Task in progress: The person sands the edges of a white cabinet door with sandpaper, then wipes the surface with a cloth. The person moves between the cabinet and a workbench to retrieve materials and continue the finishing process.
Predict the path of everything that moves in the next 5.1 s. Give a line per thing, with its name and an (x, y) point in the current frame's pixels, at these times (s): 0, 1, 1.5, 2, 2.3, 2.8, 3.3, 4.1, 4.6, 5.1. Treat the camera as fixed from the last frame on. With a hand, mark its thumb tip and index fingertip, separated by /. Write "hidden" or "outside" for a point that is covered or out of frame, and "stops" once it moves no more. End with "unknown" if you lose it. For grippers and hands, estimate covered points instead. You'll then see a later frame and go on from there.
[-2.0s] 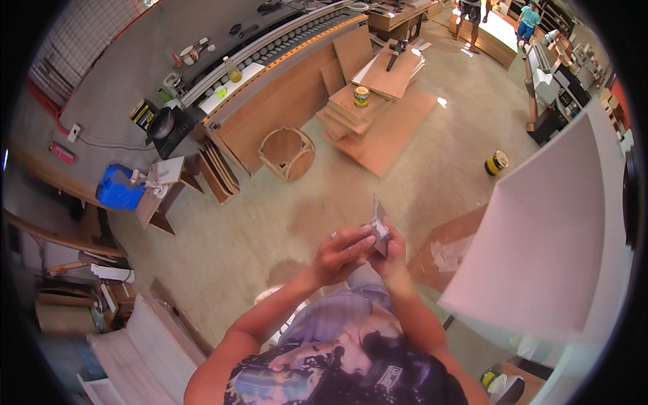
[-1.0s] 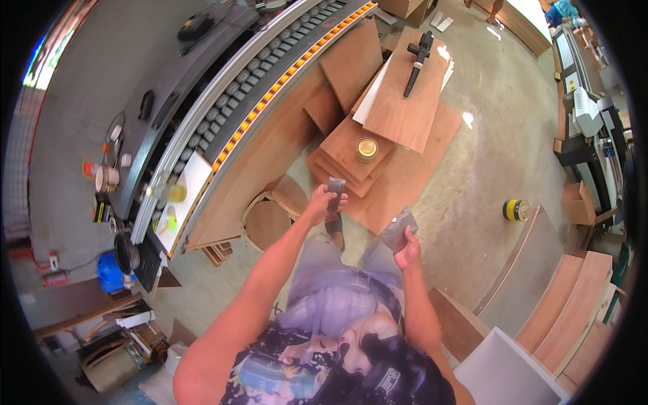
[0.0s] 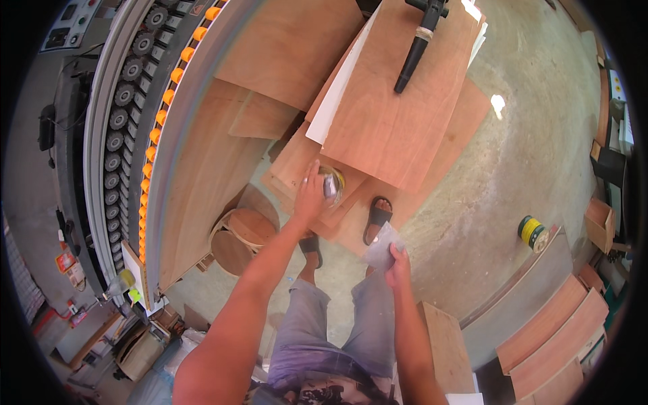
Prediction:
wide metal scraper plate: (385, 246) (334, 208) (344, 247) (344, 246) (346, 223) (383, 189) (369, 201) (335, 193) (322, 195) (322, 195)
narrow putty knife: (329, 186) (319, 207) (312, 198) (307, 200) (330, 223) (379, 203) (367, 211) (341, 200) (330, 188) hidden
gold can lid: (331, 183) (339, 144) (339, 144) (339, 144) (339, 144) (342, 144) (325, 192) (321, 190) hidden hidden
left hand: (334, 195)/(324, 176) (310, 225)/(317, 213) (311, 197)/(306, 195) (304, 201)/(298, 196) (323, 223)/(324, 214) (346, 157)/(344, 126) (331, 208)/(318, 178) (319, 212)/(302, 181) (284, 282)/(278, 276) (332, 325)/(312, 309)
right hand: (392, 244)/(391, 236) (337, 199)/(342, 193) (349, 239)/(350, 235) (351, 238)/(352, 234) (354, 221)/(357, 214) (386, 192)/(392, 183) (372, 204)/(377, 193) (346, 191)/(355, 179) (352, 217)/(363, 210) (301, 304)/(289, 310)

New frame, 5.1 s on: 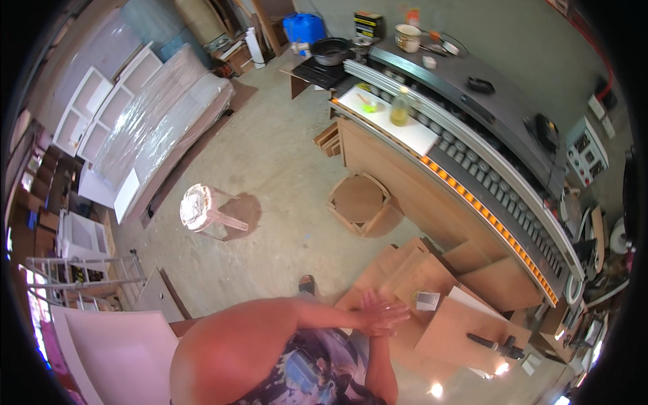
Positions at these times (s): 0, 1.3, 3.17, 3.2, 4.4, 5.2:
flat white cloth: (196, 205) (196, 205) (110, 261) (109, 261) (95, 210) (106, 180)
crumpled off-white rag: hidden hidden (86, 227) (85, 229) (86, 191) (86, 187)
left hand: (395, 334)/(405, 321) (193, 284)/(198, 286) (91, 247)/(94, 247) (90, 246)/(93, 246) (77, 200)/(79, 200) (86, 175)/(87, 171)
right hand: (395, 307)/(381, 294) (236, 220)/(239, 220) (85, 224)/(86, 227) (85, 223)/(86, 227) (86, 188)/(86, 189) (85, 188)/(88, 188)

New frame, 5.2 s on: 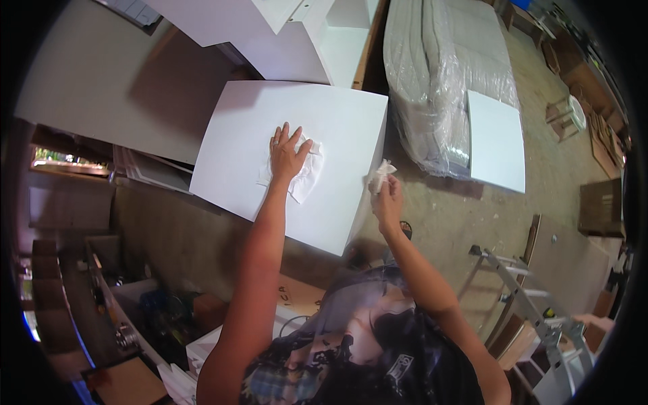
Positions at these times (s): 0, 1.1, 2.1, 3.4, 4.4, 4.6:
flat white cloth: (297, 168) (278, 176) (286, 153) (288, 158) (266, 174) (263, 176)
crumpled off-white rag: (381, 177) (375, 112) (353, 190) (344, 214) (402, 82) (388, 108)
left hand: (309, 143)/(300, 129) (300, 146)/(293, 133) (303, 140)/(295, 128) (303, 142)/(297, 132) (297, 144)/(294, 134) (293, 149)/(289, 139)
right hand: (384, 181)/(382, 178) (374, 116)/(379, 119) (355, 190)/(363, 193) (347, 213)/(356, 212) (403, 80)/(407, 83) (384, 123)/(386, 115)

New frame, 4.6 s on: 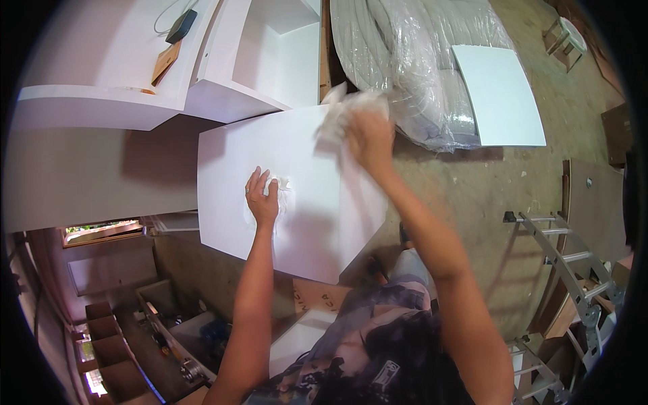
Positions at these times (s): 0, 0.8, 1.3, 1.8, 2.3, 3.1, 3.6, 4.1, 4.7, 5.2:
flat white cloth: (271, 201) (277, 204) (275, 207) (302, 189) (321, 136) (277, 319) (277, 312) (232, 291) (219, 269) (221, 243)
crumpled off-white rag: (347, 114) (340, 120) (321, 166) (442, 189) (445, 289) (417, 269) (379, 212) (234, 196) (204, 218) (207, 129)
left hand: (273, 183)/(267, 174) (277, 179)/(271, 170) (277, 183)/(269, 172) (326, 192)/(303, 166) (342, 137)/(323, 112) (261, 319)/(272, 306) (260, 313)/(267, 299) (224, 292)/(230, 282) (216, 265)/(222, 262) (221, 244)/(227, 245)
right hand: (348, 133)/(348, 122) (330, 139)/(328, 131) (316, 173)/(315, 164) (443, 192)/(444, 196) (446, 283)/(448, 286) (428, 263)/(420, 257) (390, 205)/(377, 194) (232, 199)/(234, 189) (210, 232)/(204, 228) (213, 139)/(210, 139)

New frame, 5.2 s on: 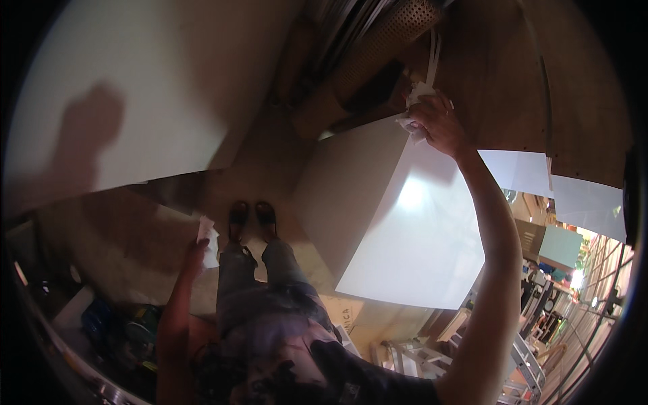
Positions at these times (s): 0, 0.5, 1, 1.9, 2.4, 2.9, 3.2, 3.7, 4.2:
flat white cloth: (208, 243) (345, 201) (420, 214) (417, 195) (420, 197) (418, 195) (418, 201) (417, 206) (423, 202)
crumpled off-white rag: (419, 107) (418, 295) (368, 267) (406, 119) (399, 164) (413, 126) (358, 241) (353, 255) (344, 245)
left hand: (205, 243)/(209, 243) (344, 238)/(359, 214) (362, 288)/(378, 254) (406, 151)/(406, 124) (397, 181)/(407, 153) (405, 161)/(411, 133) (360, 256)/(371, 229) (347, 271)/(359, 248) (335, 257)/(340, 242)
right hand: (415, 128)/(410, 122) (415, 309)/(418, 286) (393, 305)/(364, 269) (413, 208)/(430, 190) (413, 211)/(430, 193) (414, 207)/(432, 188) (416, 208)/(432, 189) (420, 198)/(435, 181) (426, 194)/(440, 178)

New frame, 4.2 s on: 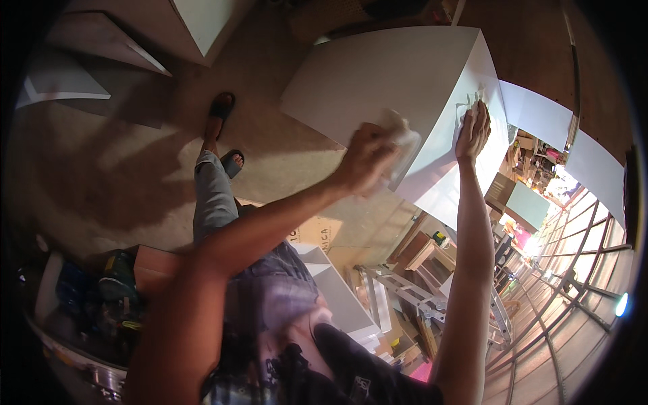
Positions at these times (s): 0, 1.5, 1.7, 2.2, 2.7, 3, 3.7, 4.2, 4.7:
crumpled off-white rag: (397, 144) (423, 130) (380, 180) (404, 153) (459, 45) (464, 30) (452, 77) (441, 95) (325, 225)
left hand: (387, 157)/(390, 140) (422, 150)/(424, 124) (387, 203)/(395, 179) (411, 163)/(415, 135) (467, 56)/(468, 46) (470, 47)/(475, 39) (454, 89)/(461, 73) (441, 115)/(444, 92) (331, 224)/(337, 218)
right hand: (470, 111)/(481, 101) (470, 111)/(481, 102) (469, 111)/(480, 103) (467, 115)/(479, 108) (463, 120)/(478, 112) (464, 118)/(478, 109) (463, 123)/(477, 114) (466, 118)/(479, 110) (471, 113)/(483, 104)

